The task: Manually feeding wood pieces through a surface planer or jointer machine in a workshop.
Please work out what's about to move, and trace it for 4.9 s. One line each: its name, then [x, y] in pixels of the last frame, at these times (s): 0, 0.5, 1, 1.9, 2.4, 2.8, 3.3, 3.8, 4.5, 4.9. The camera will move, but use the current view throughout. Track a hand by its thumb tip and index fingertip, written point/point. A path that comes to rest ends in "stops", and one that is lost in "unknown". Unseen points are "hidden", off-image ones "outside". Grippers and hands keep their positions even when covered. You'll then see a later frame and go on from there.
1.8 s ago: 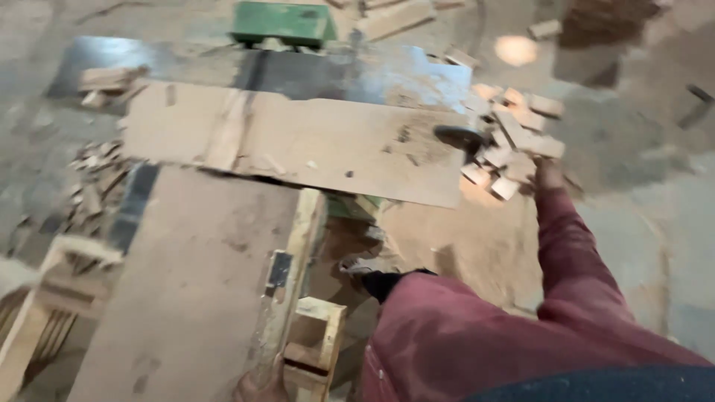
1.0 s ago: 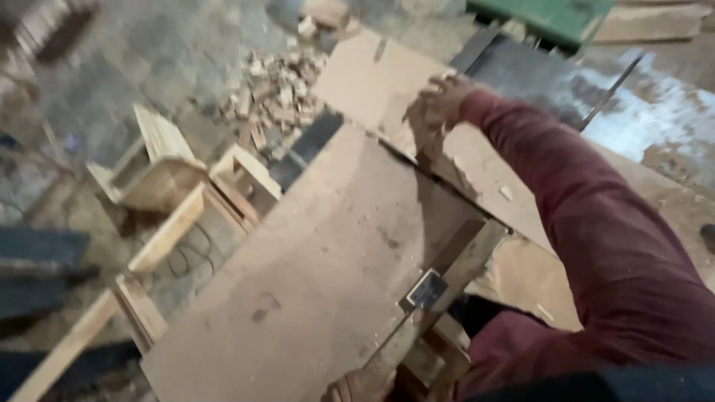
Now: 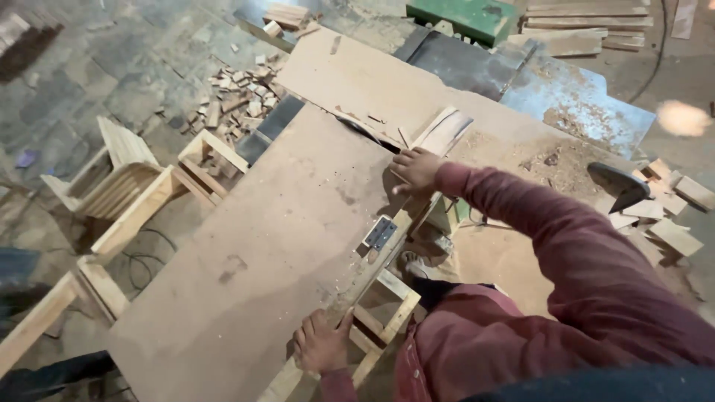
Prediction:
short wood block with dark streak: [436, 143] [409, 178] [412, 176] [396, 180] [417, 178] [443, 226] [452, 264] [445, 285] [359, 283] [332, 231]
sliding saw table with wooden fence: [259, 251] [254, 256] [255, 251] [253, 257] [255, 284] [254, 292] [265, 295] [263, 285] [286, 249] [286, 249]
left hand: [348, 310]/[320, 316] [348, 310]/[319, 316] [356, 314]/[327, 324] [350, 317]/[319, 323] [354, 328]/[320, 332] [353, 332]/[321, 340] [352, 331]/[320, 339] [352, 327]/[320, 333] [338, 303]/[333, 299] [321, 227]/[306, 220]
right hand: [394, 191]/[389, 166] [372, 240]/[368, 200] [373, 240]/[371, 201] [374, 221]/[362, 200] [457, 170]/[454, 165] [477, 266]/[463, 243] [475, 282]/[456, 257] [468, 292]/[448, 266] [406, 277]/[399, 270] [386, 270]/[379, 245]

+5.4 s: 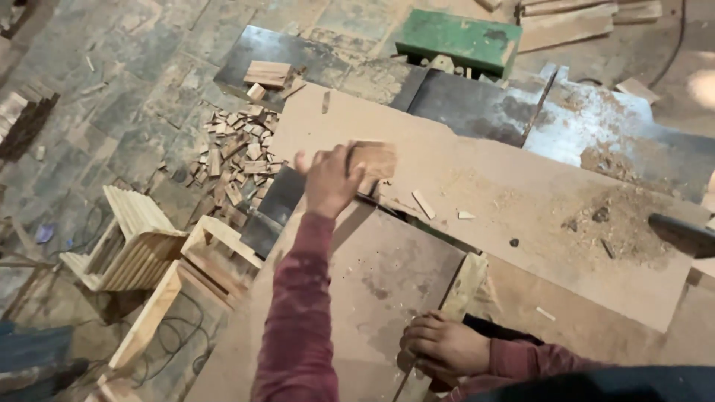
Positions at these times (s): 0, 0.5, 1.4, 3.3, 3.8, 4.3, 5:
short wood block with dark streak: [372, 160] [334, 134] [342, 368] hidden hidden hidden hidden
small wood offcut: [322, 164] [278, 135] hidden hidden hidden hidden hidden
left hand: [362, 166]/[351, 146] [325, 153]/[317, 152] outside/[287, 380] outside outside outside outside
right hand: [418, 365]/[407, 349] [427, 362]/[414, 346] [434, 357]/[424, 350] unknown

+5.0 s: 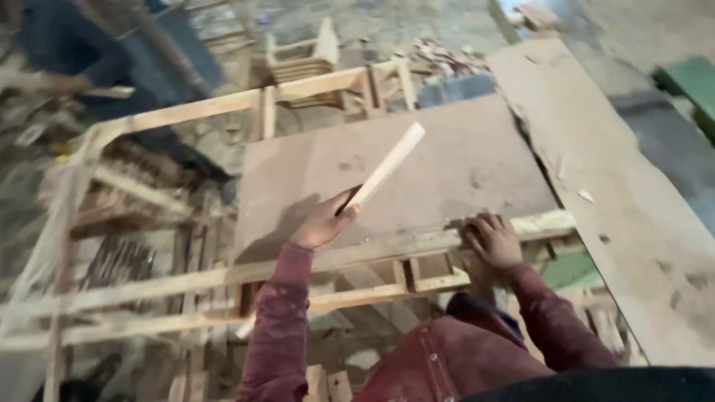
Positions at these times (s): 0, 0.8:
long pale wooden plank: [344, 214] [373, 219]
left hand: [359, 209]/[361, 190] [396, 227]/[382, 202]

